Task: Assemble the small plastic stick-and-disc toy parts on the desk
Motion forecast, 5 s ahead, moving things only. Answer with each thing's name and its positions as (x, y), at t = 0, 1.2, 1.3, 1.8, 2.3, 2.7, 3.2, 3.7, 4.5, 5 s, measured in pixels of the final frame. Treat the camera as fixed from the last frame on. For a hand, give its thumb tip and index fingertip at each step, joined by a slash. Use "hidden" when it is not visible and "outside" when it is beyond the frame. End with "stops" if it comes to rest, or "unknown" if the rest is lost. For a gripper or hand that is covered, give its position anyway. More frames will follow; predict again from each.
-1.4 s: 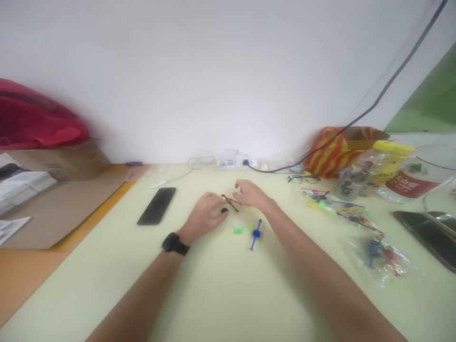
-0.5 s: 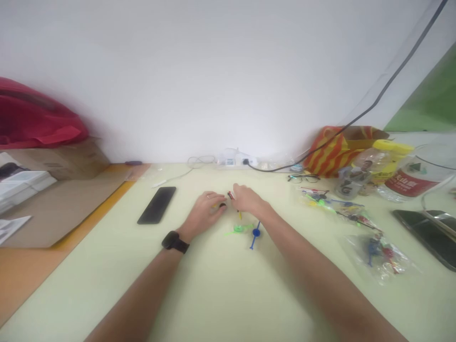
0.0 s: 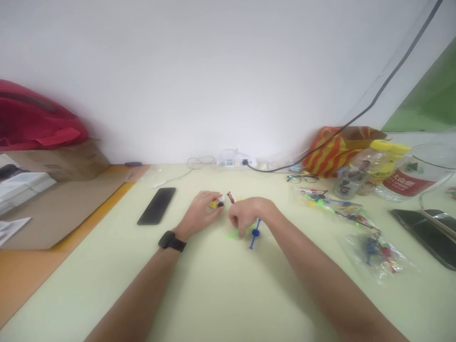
green plastic stick: (234, 236) (221, 194) (222, 193) (215, 198) (219, 199) (229, 201) (239, 203) stops
green plastic disc: (237, 233) (221, 194) (222, 195) (213, 202) (214, 207) (216, 211) (217, 216) (214, 208) hidden hidden
blue plastic stick: (255, 234) (255, 234) (255, 234) (255, 234) (255, 234) (255, 234) (255, 234) (253, 230) (225, 206) (254, 210)
blue plastic disc: (256, 233) (256, 233) (256, 233) (256, 233) (256, 233) (256, 233) (256, 233) (253, 230) (220, 204) (221, 217)
left hand: (221, 207)/(223, 197) (211, 193)/(211, 189) (217, 199)/(216, 192) (214, 205)/(213, 200) (217, 213)/(219, 210) (219, 211)/(219, 211) (216, 218)/(215, 219) (212, 210)/(212, 209) (220, 212)/(220, 210) (223, 219)/(226, 217)
right hand: (244, 243)/(242, 231) (225, 196)/(222, 191) (223, 194)/(221, 189) (217, 205)/(218, 201) (219, 212)/(220, 205) (219, 208)/(219, 201) (246, 202)/(240, 199) (258, 237)/(251, 231) (219, 206)/(220, 207) (247, 202)/(248, 196)

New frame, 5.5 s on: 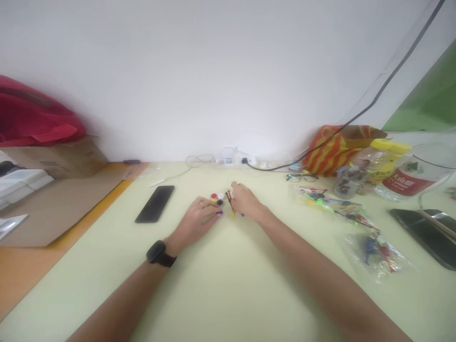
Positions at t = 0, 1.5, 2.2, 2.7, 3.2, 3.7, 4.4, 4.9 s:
blue plastic stick: (240, 211) (233, 207) (228, 207) (233, 204) stops
small clear plastic bag: (313, 198) (313, 198) (313, 198) (312, 197) (281, 199) (260, 186) (301, 151) hidden
left hand: (219, 216)/(224, 213) (227, 218)/(227, 198) (221, 211)/(216, 191) stops
right hand: (233, 201)/(231, 192) (231, 197)/(225, 194) (226, 204)/(222, 199) (313, 182)/(314, 182) (298, 198)/(287, 189) (266, 176)/(255, 158) (312, 152)/(307, 147) (245, 195)/(240, 188)

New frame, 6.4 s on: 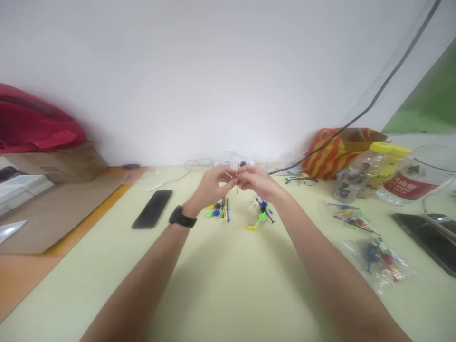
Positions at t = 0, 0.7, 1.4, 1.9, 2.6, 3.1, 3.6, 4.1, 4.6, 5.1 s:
red plastic stick: (237, 181) (246, 194) (258, 201) stops
red plastic disc: (237, 177) (235, 199) stops
white plastic stick: hidden hidden (258, 203) (253, 195) (244, 182) (259, 189) hidden hidden hidden hidden
white plastic disc: hidden hidden (258, 205) (252, 198) (243, 187) (246, 201) (239, 199) stops
black plastic stick: (265, 211) (265, 211) (265, 211) (265, 211) (265, 211) (265, 211) (266, 211) (243, 186) (242, 181) (248, 186)
black plastic disc: (263, 209) (263, 209) (263, 209) (263, 209) (263, 209) (263, 209) (264, 210) (242, 185) (234, 192) (232, 206)
left hand: (239, 182)/(240, 176) (240, 204)/(240, 204) (240, 201)/(241, 198) (241, 200)/(241, 198) (246, 190)/(247, 189) (249, 203)/(249, 205) (238, 193)/(240, 189) (245, 190)/(243, 187) (243, 198)/(238, 197) (236, 212)/(239, 206)
right hand: (236, 179)/(237, 177) (250, 198)/(246, 195) (268, 208)/(258, 203) (262, 206)/(260, 203) (245, 188)/(244, 187) (259, 193)/(257, 188) (264, 210)/(263, 208) (243, 187)/(243, 186) (246, 186)/(243, 187) (256, 208)/(254, 205)

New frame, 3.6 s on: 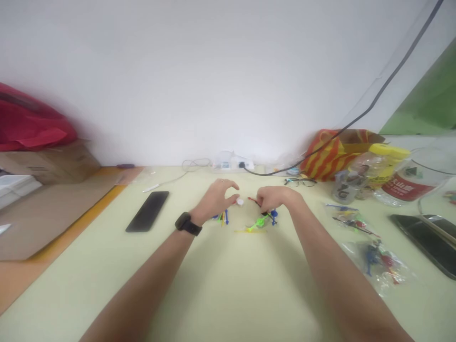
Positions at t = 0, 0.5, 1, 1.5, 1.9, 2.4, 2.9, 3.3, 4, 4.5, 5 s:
black plastic stick: (268, 214) (245, 188) (243, 183) (249, 188) (255, 193) (264, 200) stops
black plastic disc: (265, 212) (243, 187) (235, 194) (232, 209) stops
green plastic stick: (259, 223) (259, 223) (259, 223) (259, 223) (258, 219) (245, 187) (254, 188) hidden hidden (265, 200) (265, 200)
green plastic disc: (261, 222) (261, 222) (261, 222) (261, 222) (260, 219) (244, 190) (246, 205) (243, 209) stops
blue plastic stick: (274, 217) (274, 217) (274, 217) (274, 217) (274, 217) (274, 217) (274, 217) (276, 215) (268, 206) (241, 189) (259, 195)
blue plastic disc: (274, 214) (274, 214) (274, 214) (274, 214) (274, 214) (274, 214) (274, 214) (275, 214) (264, 203) (241, 186) (242, 221)
left hand: (239, 195)/(240, 191) (247, 192)/(245, 189) (245, 200)/(240, 199) (236, 214)/(240, 208) (236, 213)/(238, 205) (245, 196)/(247, 192) (247, 211)/(249, 207) (248, 215)/(249, 208) (241, 199)/(241, 192) (245, 191)/(248, 190) (240, 224)/(244, 224)
right hand: (265, 212)/(265, 210) (244, 188)/(244, 187) (247, 187)/(244, 189) (257, 210)/(255, 206) (262, 224)/(259, 219) (247, 192)/(246, 190) (256, 192)/(251, 190) (272, 205)/(265, 206) (267, 210)/(265, 205) (245, 190)/(240, 185) (258, 198)/(254, 191)

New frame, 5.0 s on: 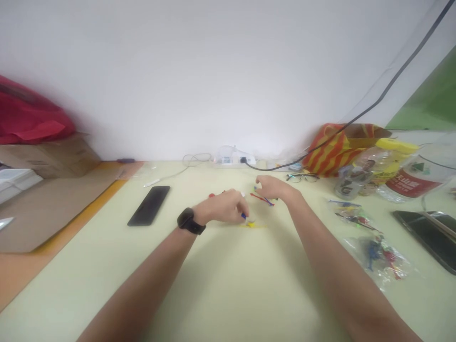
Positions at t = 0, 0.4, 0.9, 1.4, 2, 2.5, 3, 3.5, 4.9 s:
red plastic stick: (261, 199) (261, 199) (261, 199) (261, 199) (261, 199) (261, 199) (261, 199) (251, 208) (243, 208)
black plastic stick: (267, 195) (267, 195) (267, 195) (267, 195) (267, 195) (262, 200) (258, 203) (255, 206) hidden
green plastic stick: (268, 195) (268, 195) (268, 195) (268, 195) (268, 195) (262, 200) (258, 204) (254, 207) (245, 206)
blue plastic stick: (261, 190) (261, 192) (261, 194) (262, 197) (262, 197) (262, 197) (263, 198) (255, 206) hidden
blue plastic disc: (244, 216) (237, 207) (235, 208) (235, 208) (235, 208) (235, 208) (235, 208) (235, 208) (231, 208)
yellow plastic stick: (252, 226) (248, 225) (250, 183) (243, 179) (244, 177) (253, 195) hidden hidden hidden
yellow plastic disc: (252, 224) (248, 224) (249, 185) (241, 178) (243, 180) (248, 211) (245, 210) (245, 209) (239, 208)
left hand: (242, 219)/(245, 219) (236, 211)/(240, 211) (236, 183)/(239, 180) (245, 182)/(245, 179) (245, 185)/(246, 183) (250, 215)/(250, 214) (243, 210)/(243, 200) (236, 205)/(240, 200) (229, 203)/(233, 192)
right hand: (259, 193)/(256, 186) (253, 233)/(253, 222) (249, 195)/(255, 189) (245, 180)/(241, 170) (247, 183)/(242, 178) (254, 196)/(250, 190) (260, 200)/(261, 194) (253, 204)/(251, 200) (243, 198)/(243, 194)

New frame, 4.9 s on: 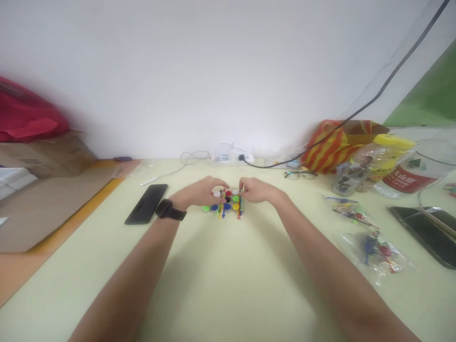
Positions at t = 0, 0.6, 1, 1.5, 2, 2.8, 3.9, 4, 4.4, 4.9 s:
small clear plastic bag: (349, 211) (349, 211) (349, 211) (349, 211) (330, 196) (298, 170) (310, 147) (319, 140) (299, 149) hidden
black stick-and-disc toy: hidden hidden hidden hidden hidden (278, 215) (278, 215) (278, 215) (278, 215) (271, 193)
left hand: (226, 201)/(230, 190) (221, 218)/(228, 194) (223, 216)/(228, 192) (276, 235)/(278, 226) (287, 241)/(288, 214) (281, 227)/(268, 192) (276, 225)/(278, 203) (275, 224)/(279, 204) (269, 216)/(278, 212) (272, 186)/(274, 178)
right hand: (241, 196)/(241, 192) (241, 193)/(239, 190) (240, 196)/(237, 192) (322, 184)/(317, 182) unknown

